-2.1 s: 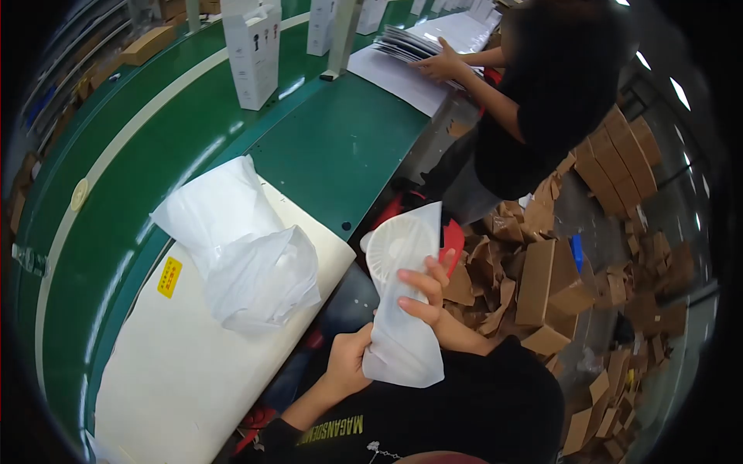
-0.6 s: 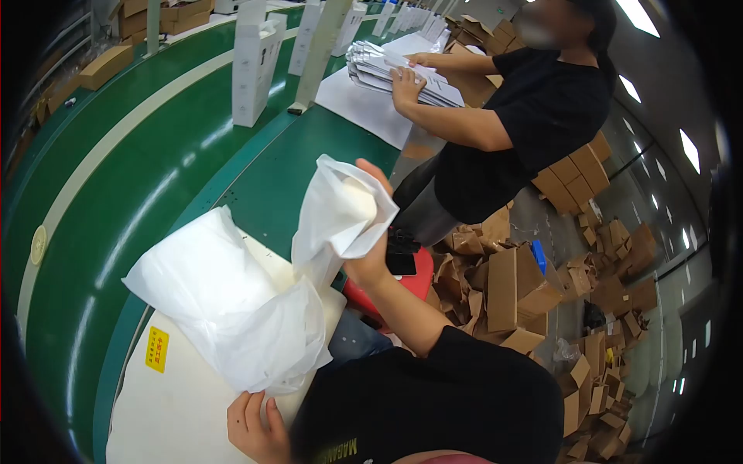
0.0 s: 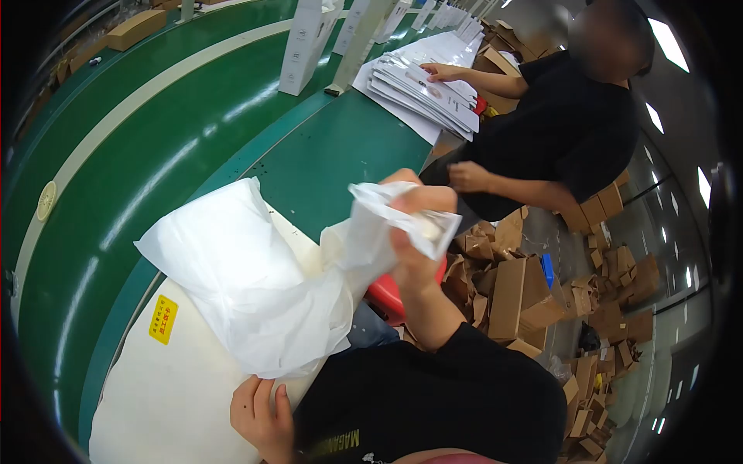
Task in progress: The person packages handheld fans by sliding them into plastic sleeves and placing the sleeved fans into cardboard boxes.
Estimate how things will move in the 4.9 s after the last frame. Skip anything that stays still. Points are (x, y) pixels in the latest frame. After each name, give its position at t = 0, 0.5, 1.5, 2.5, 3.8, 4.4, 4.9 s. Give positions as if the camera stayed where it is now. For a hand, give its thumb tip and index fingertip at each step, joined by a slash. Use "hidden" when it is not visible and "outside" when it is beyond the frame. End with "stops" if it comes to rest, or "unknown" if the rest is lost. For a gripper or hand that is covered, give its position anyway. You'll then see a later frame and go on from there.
cream handheld fan in white sleeve: (377, 238) (489, 338) (416, 257) (421, 284) (576, 220) (610, 193) (597, 213)
left hand: (276, 384)/(268, 379) (278, 384)/(270, 377) (271, 377)/(263, 369) (273, 374)/(263, 370) (186, 352)/(159, 334) (179, 347)/(165, 334) (149, 338)/(139, 321)
right hand: (371, 236)/(399, 205) (625, 381)/(648, 361) (611, 306)/(619, 310) (614, 319)/(625, 305) (631, 254)/(639, 235) (648, 223)/(658, 216) (639, 254)/(654, 252)

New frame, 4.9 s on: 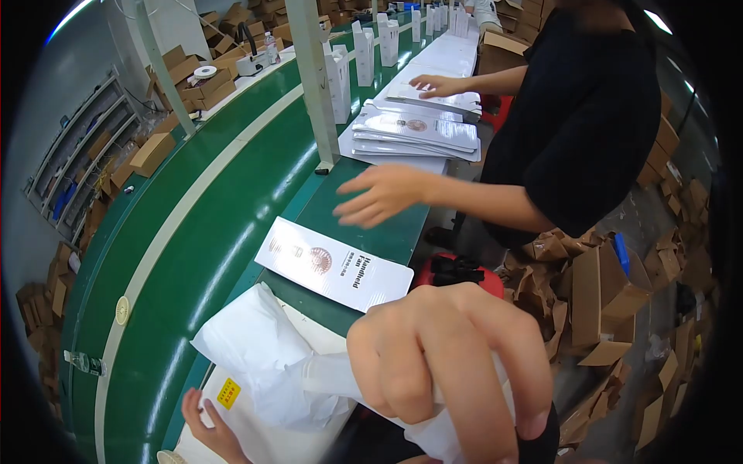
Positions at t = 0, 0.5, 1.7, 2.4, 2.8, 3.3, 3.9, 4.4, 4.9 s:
cream handheld fan in white sleeve: (366, 394) (377, 406) (370, 401) (432, 350) (419, 340) (414, 347) (417, 269) (366, 262) (361, 207)
white fan box: (331, 267) (331, 267) (331, 267) (326, 269) (326, 270) (347, 281) (352, 253) (309, 243) (312, 246)
left hand: (203, 402)/(196, 392) (318, 356)/(355, 294) outside unknown
right hand: (536, 431)/(558, 443) (524, 444)/(540, 449) (448, 424)/(431, 407) (413, 314)/(406, 277) (395, 319)/(386, 289) (422, 303)/(424, 284) (356, 204)/(358, 178) (288, 209)/(283, 166) (315, 114)/(318, 87)

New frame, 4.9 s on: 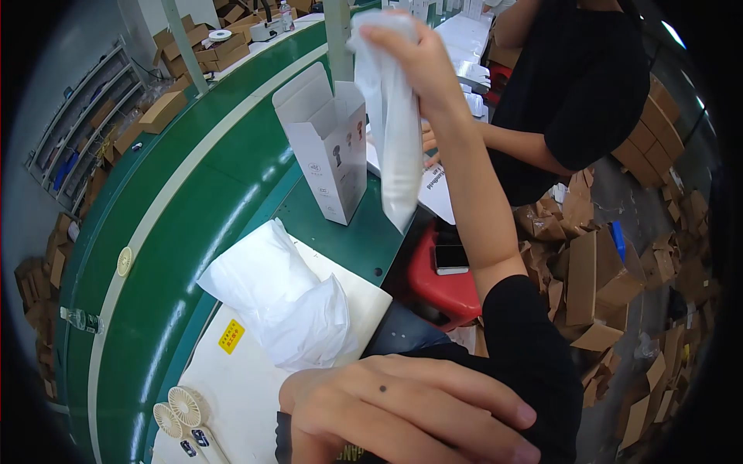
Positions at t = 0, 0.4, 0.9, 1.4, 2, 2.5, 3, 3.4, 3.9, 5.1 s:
cream handheld fan in white sleeve: (392, 122) (355, 58) (326, 87) (344, 82) (351, 80) (325, 113) (333, 130) (333, 130) (332, 128) hidden
white fan box: (329, 151) (329, 151) (329, 151) (329, 151) (329, 151) (329, 151) (329, 151) (344, 168) (331, 162) (272, 104)
left hand: outside outside outside outside outside outside/(475, 460) outside/(484, 463) outside unknown
right hand: (363, 40)/(362, 25) outside outside (373, 14)/(384, 7) outside (310, 86)/(311, 64) (341, 135)/(346, 90) (339, 198)/(393, 120) (315, 192)/(366, 115) (252, 228)/(244, 199)

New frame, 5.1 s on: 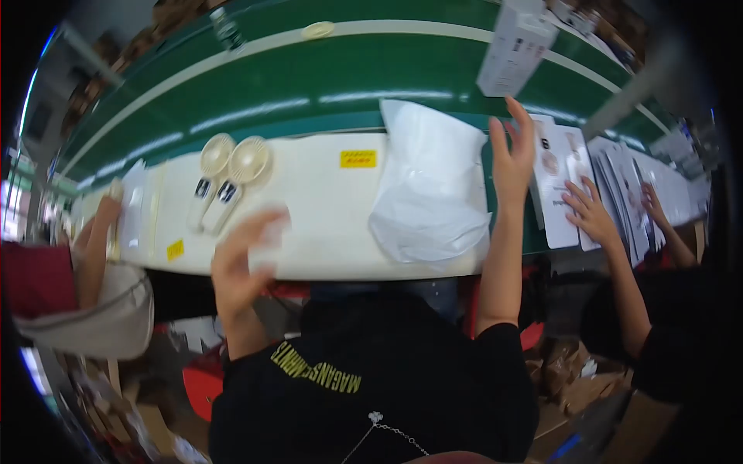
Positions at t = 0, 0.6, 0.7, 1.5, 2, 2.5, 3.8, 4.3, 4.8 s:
cream handheld fan: (236, 182) (406, 223) (497, 284) (436, 289) (479, 255) (534, 253) hidden hidden hidden
white plastic sleeve: hidden hidden hidden (426, 206) (467, 243) (530, 257) (571, 71) hidden hidden
white fan box: (553, 180) (553, 180) (553, 180) (553, 180) (553, 180) (553, 180) (536, 105) (470, 50) (518, 91)
left hand: (276, 265)/(274, 237) (376, 265)/(371, 235) (420, 290)/(426, 271) (426, 230)/(430, 229) (445, 315)/(452, 321) (482, 294)/(494, 261) (543, 121)/(508, 52) (465, 45)/outside (211, 204)/(186, 198)
right hand: (493, 123)/(507, 102) (437, 285)/(465, 256) (464, 290)/(496, 262) (445, 324)/(435, 271) (473, 297)/(513, 275) (502, 325)/(538, 327) (605, 120)/(629, 105) (474, 213)/(482, 191) (479, 216)/(485, 198)

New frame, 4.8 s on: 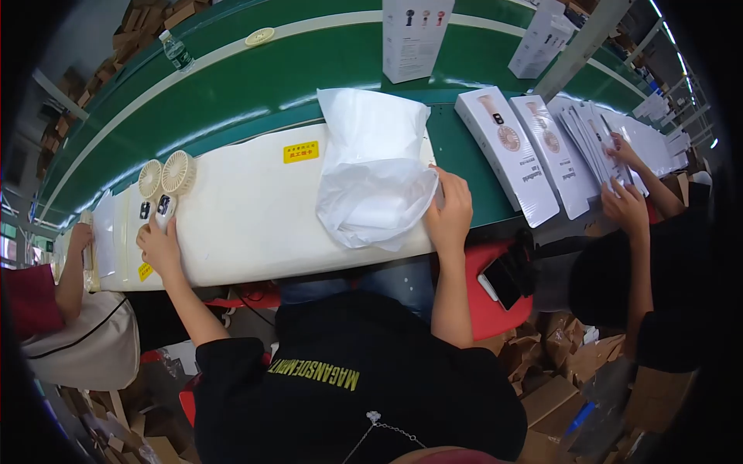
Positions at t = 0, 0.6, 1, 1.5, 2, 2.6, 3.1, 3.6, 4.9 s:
cream handheld fan: (171, 195) (495, 221) (413, 264) (394, 218) (391, 225) (402, 230) (513, 317) (528, 275) hidden
white plastic sleeve: hidden (380, 202) (375, 217) (382, 193) (399, 181) (404, 203) (515, 314) (520, 274) outside
white fan box: (509, 151) (509, 151) (509, 151) (509, 151) (509, 151) (509, 151) (509, 151) (481, 156) (417, 34)
white plastic bag of sleeves: (374, 168) (374, 168) (374, 168) (374, 168) (374, 168) (383, 86) (374, 168) stops
left hand: (171, 220)/(147, 217) (378, 217)/(374, 205) (378, 215)/(382, 217) (397, 268)/(385, 226) (380, 273)/(363, 215) (377, 285)/(327, 205) (477, 299)/(490, 295) (456, 184)/(477, 138) (408, 30)/outside
right hand: (430, 191)/(433, 170) (499, 252)/(468, 219) (428, 299)/(397, 243) (402, 242)/(440, 198) (413, 225)/(443, 196) (421, 258)/(439, 250) (480, 305)/(503, 299) (549, 276)/(547, 191) (431, 223)/(431, 205)

